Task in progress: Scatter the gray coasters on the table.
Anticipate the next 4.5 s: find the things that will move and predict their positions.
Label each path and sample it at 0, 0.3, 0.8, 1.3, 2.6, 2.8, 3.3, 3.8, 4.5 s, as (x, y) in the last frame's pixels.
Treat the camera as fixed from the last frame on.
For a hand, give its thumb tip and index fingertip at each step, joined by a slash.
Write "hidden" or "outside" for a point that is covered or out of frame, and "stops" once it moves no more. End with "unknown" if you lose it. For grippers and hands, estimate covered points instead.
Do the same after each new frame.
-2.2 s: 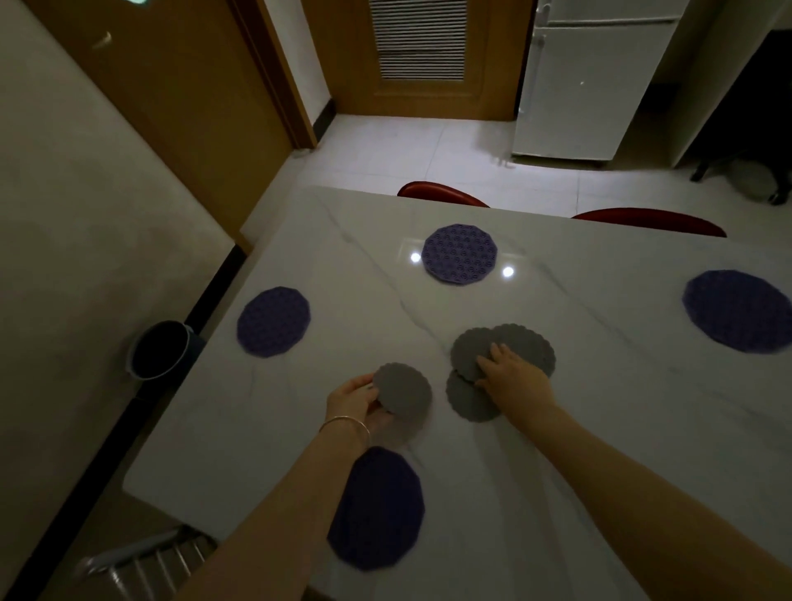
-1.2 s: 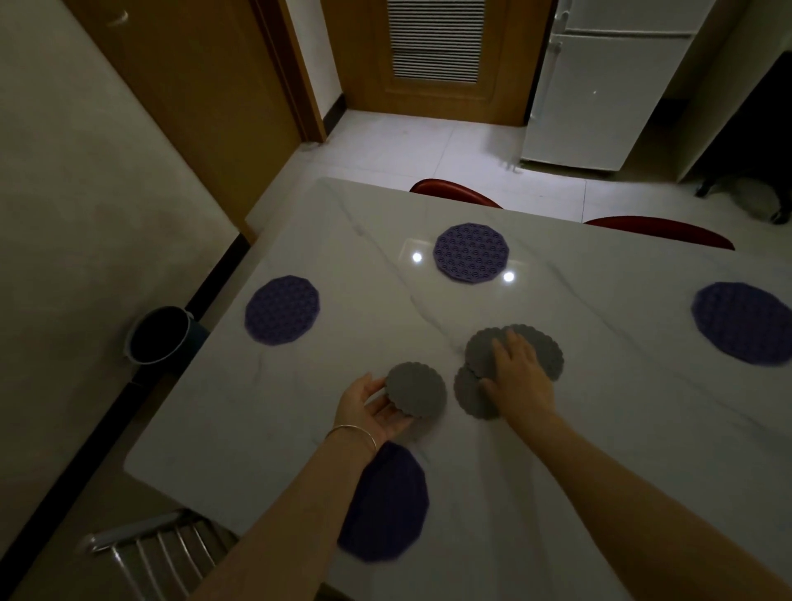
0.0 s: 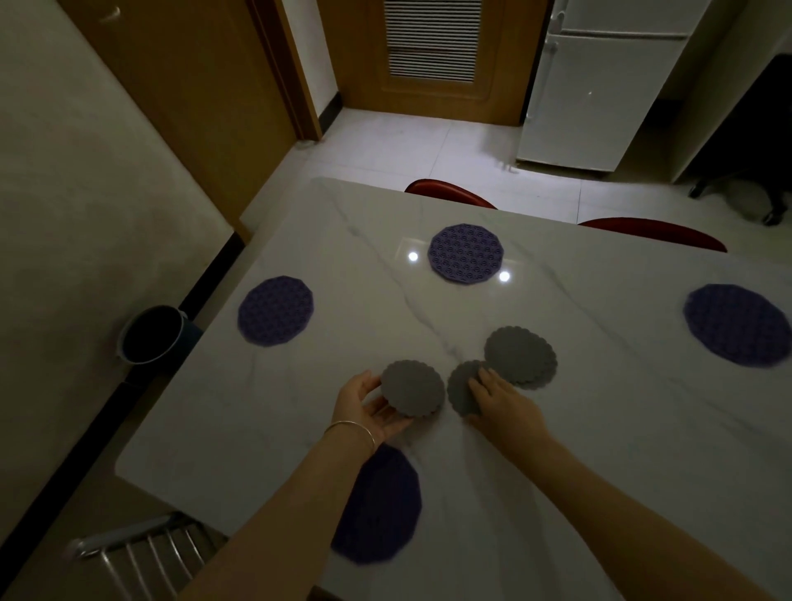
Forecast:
gray scalloped coaster: (476, 388) (476, 350) (416, 381) (419, 379) (422, 381) hidden hidden hidden hidden
gray scalloped coaster: (520, 354) (520, 354) (520, 354) (520, 354) (459, 352) (421, 378) (422, 379) (424, 379) hidden
gray scalloped coaster: hidden hidden hidden hidden (523, 358) (523, 358) (524, 355) (520, 343) (427, 375)
right hand: (465, 414)/(474, 374) (489, 383)/(479, 367) (401, 405)/(407, 376) (415, 400)/(405, 374) (472, 373)/(465, 346) (426, 417)/(410, 386) (486, 380)/(503, 341) (522, 362)/(512, 342) (441, 424)/(421, 392)

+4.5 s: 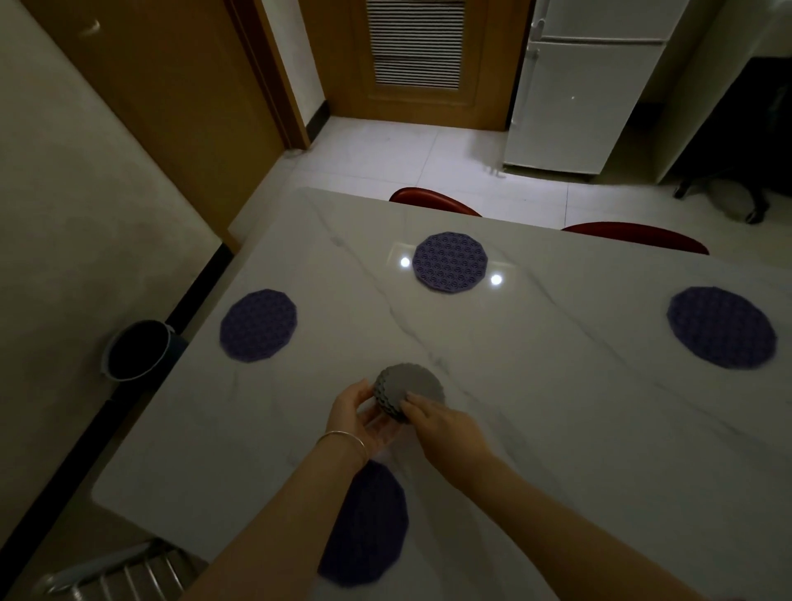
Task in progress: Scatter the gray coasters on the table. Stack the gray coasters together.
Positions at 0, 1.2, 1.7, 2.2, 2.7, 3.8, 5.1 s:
gray scalloped coaster: (410, 389) (428, 376) (466, 534) outside (462, 590) (479, 560) (477, 580)
left hand: (375, 382)/(390, 389) (397, 388)/(399, 373) (421, 530)/(436, 505) outside/(441, 587) outside/(442, 592) (305, 541)/(313, 522) outside
right hand: (426, 438)/(406, 406) (441, 402)/(459, 359) outside/(508, 539) outside outside outside outside

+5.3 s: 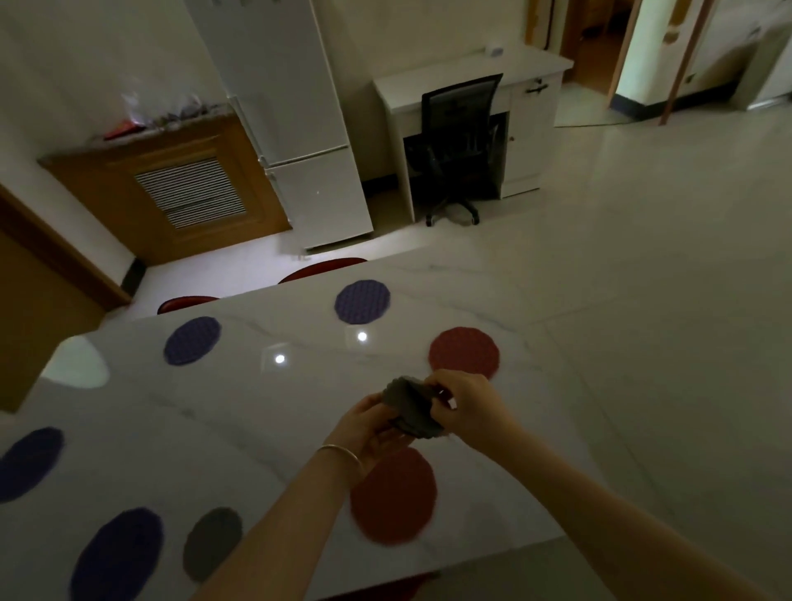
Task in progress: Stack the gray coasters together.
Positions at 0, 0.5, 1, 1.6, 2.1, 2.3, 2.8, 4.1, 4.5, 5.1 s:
gray scalloped coaster: hidden hidden hidden hidden hidden (502, 268) (435, 264) (454, 318) (452, 305) (381, 200)
gray scalloped coaster: (411, 410) (388, 434) (381, 450) (450, 336) (495, 269) (504, 251) (439, 247) (440, 312) (451, 300) (451, 300)
gray scalloped coaster: (427, 389) (479, 452) (490, 470) (489, 463) stops
left hand: (403, 407)/(403, 401) (364, 450)/(366, 432) (355, 469)/(356, 451) (439, 348)/(437, 333) (496, 274)/(487, 265) (501, 269)/(488, 265) (436, 268)/(424, 272) (465, 330)/(449, 348) (462, 319)/(444, 330) (387, 204)/(371, 219)
right hand: (434, 402)/(423, 394) (494, 488)/(474, 462) (517, 546)/(494, 505) (463, 359)/(453, 336) (531, 264)/(511, 258) (536, 245)/(520, 241) (456, 236)/(446, 237) (477, 289)/(464, 292) (464, 284)/(446, 284) (391, 199)/(387, 207)

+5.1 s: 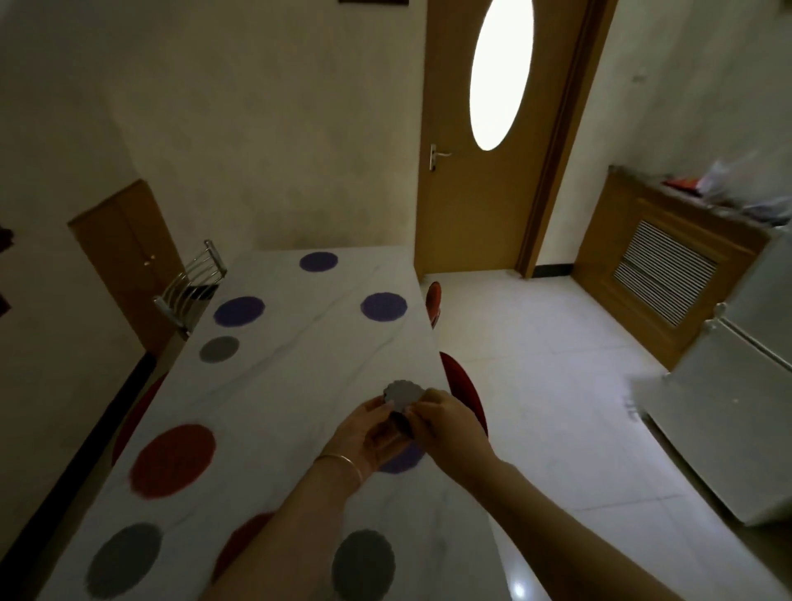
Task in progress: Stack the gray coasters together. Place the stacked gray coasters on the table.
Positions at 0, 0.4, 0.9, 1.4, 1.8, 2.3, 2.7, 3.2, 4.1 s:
gray scalloped coaster: hidden hidden (461, 321) (398, 289) (357, 351) (390, 388) (397, 376) (378, 267) (377, 223)
gray scalloped coaster: (403, 399) (492, 358) (476, 317) (418, 284) (371, 340) (392, 368) (394, 366) (397, 358) (397, 358)
left hand: (396, 408)/(402, 399) (490, 371)/(485, 360) (461, 330)/(455, 323) (389, 303)/(384, 297) (356, 371)/(343, 370) (401, 398)/(385, 409) (405, 390)/(393, 395) (373, 284)/(363, 286) (373, 242)/(367, 242)
right hand: (405, 413)/(404, 413) (512, 361)/(504, 360) (492, 321)/(483, 316) (426, 276)/(420, 280) (378, 327)/(369, 331) (430, 371)/(422, 370) (416, 362)/(398, 368) (390, 280)/(372, 271) (380, 230)/(373, 229)

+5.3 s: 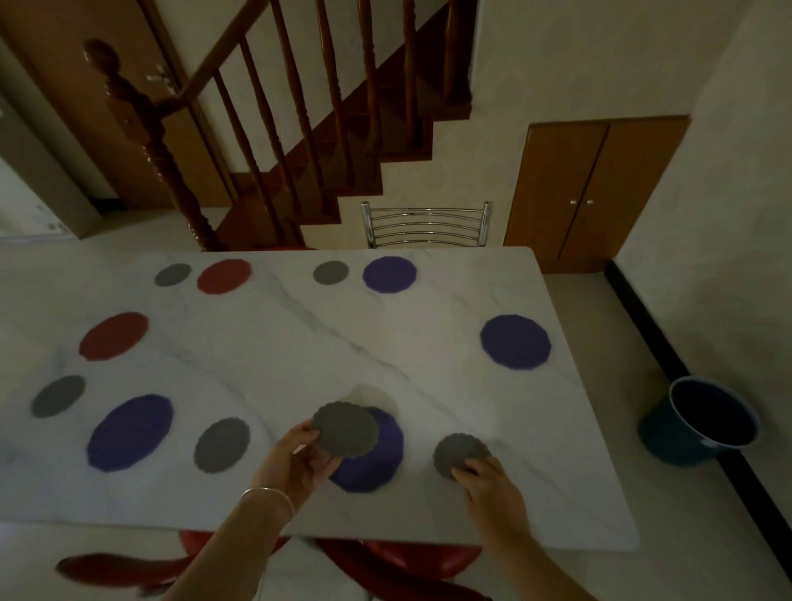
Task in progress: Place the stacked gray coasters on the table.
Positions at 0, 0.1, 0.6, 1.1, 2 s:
gray scalloped coaster: (345, 429) (345, 433) (416, 383) (567, 290) (519, 275)
left hand: (322, 436)/(328, 421) (321, 441)/(327, 426) (393, 389)/(400, 377) (545, 295)/(543, 289) (523, 296)/(499, 275)
right hand: (467, 518)/(457, 493) (470, 492)/(459, 477) (479, 438)/(478, 399) (575, 310)/(579, 282) (527, 289)/(523, 274)

